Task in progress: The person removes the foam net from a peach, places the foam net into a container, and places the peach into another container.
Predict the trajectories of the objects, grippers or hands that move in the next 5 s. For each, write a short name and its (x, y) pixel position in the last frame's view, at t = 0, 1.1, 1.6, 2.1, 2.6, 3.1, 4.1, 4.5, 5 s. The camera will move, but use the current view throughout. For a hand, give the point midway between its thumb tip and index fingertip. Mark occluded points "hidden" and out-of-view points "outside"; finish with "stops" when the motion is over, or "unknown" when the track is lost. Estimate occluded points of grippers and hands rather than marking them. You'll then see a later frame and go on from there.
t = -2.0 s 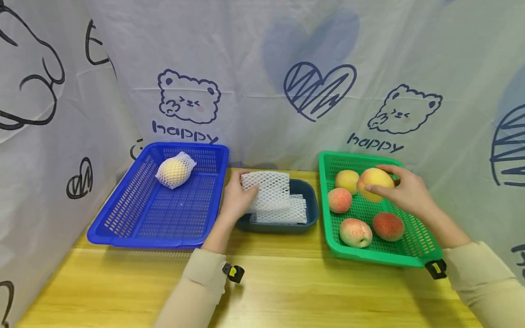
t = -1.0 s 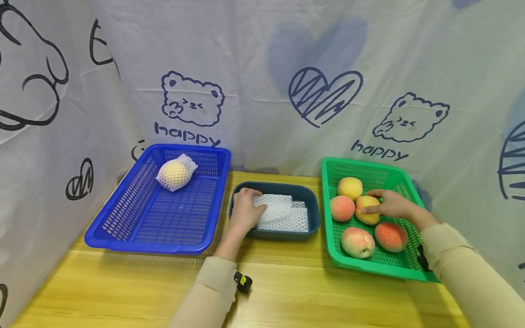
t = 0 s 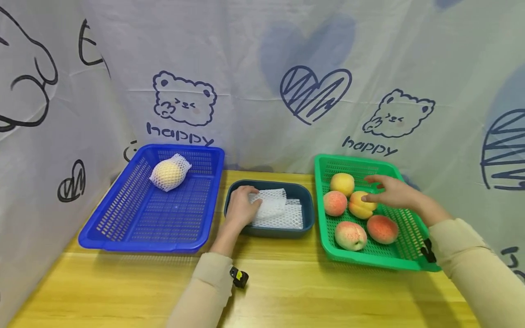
large yellow peach: (168, 173) (168, 173) (168, 173) (168, 173) (168, 173) (171, 172) (172, 170) (171, 159) (173, 143)
white foam net: (171, 172) (171, 172) (171, 172) (171, 172) (171, 172) (175, 171) (177, 169) (176, 159) (178, 143)
left hand: (259, 194) (242, 186) (206, 176) (182, 146) (182, 141) (179, 160) (178, 167) (178, 156) (181, 140)
right hand: (355, 187) (353, 228) (348, 250) stops

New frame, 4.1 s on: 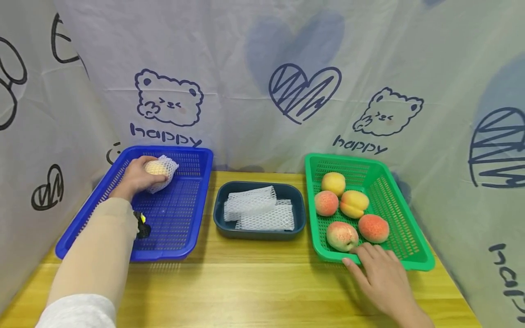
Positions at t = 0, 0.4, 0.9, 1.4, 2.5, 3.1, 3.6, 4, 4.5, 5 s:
large yellow peach: (157, 172) (157, 162) (157, 145) (169, 137) (224, 219) (247, 260) (254, 273) stops
white foam net: (162, 172) (161, 162) (162, 145) (174, 135) (230, 217) (253, 259) (259, 274) stops
left hand: (165, 169) (164, 157) (166, 141) (179, 134) (233, 216) (252, 256) (256, 269) (258, 269) (257, 265) (237, 241)

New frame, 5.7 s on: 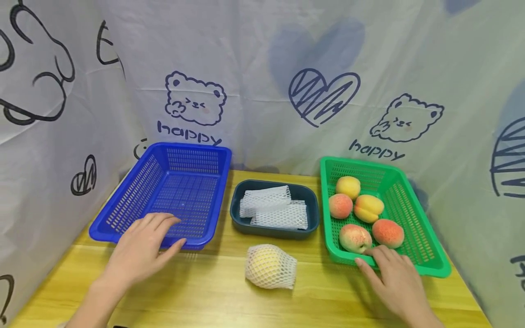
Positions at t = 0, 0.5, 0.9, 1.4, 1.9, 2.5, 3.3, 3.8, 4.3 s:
large yellow peach: (267, 266) (267, 266) (267, 266) (267, 266) (265, 265) (265, 263) (273, 224) (277, 214) (275, 215)
white foam net: (271, 267) (271, 267) (271, 267) (271, 267) (265, 265) (265, 263) (274, 225) (277, 213) (276, 214)
left hand: (186, 227) (174, 240) (173, 240) (173, 241) (173, 241) (174, 238) (219, 198) (265, 199) (268, 203)
right hand: (352, 253) (345, 241) (306, 231) (266, 246) (260, 255) (260, 253) (269, 221) (272, 212) (271, 213)

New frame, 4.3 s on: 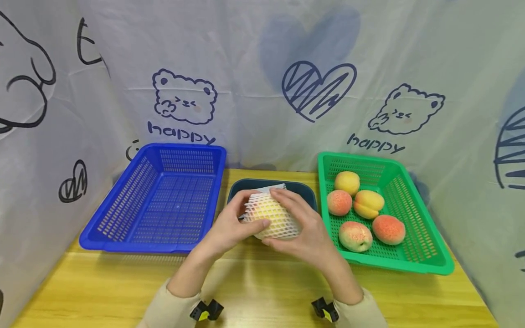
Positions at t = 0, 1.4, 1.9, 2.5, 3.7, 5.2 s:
large yellow peach: (271, 217) (259, 202) (258, 203) (269, 209) (278, 205) (390, 221)
white foam net: (272, 216) (263, 203) (263, 204) (266, 210) (269, 207) (267, 196)
left hand: (263, 204) (249, 195) (251, 196) (263, 203) (253, 203) (249, 191)
right hand: (266, 215) (287, 203) (283, 202) (274, 203) (284, 202) (383, 208)

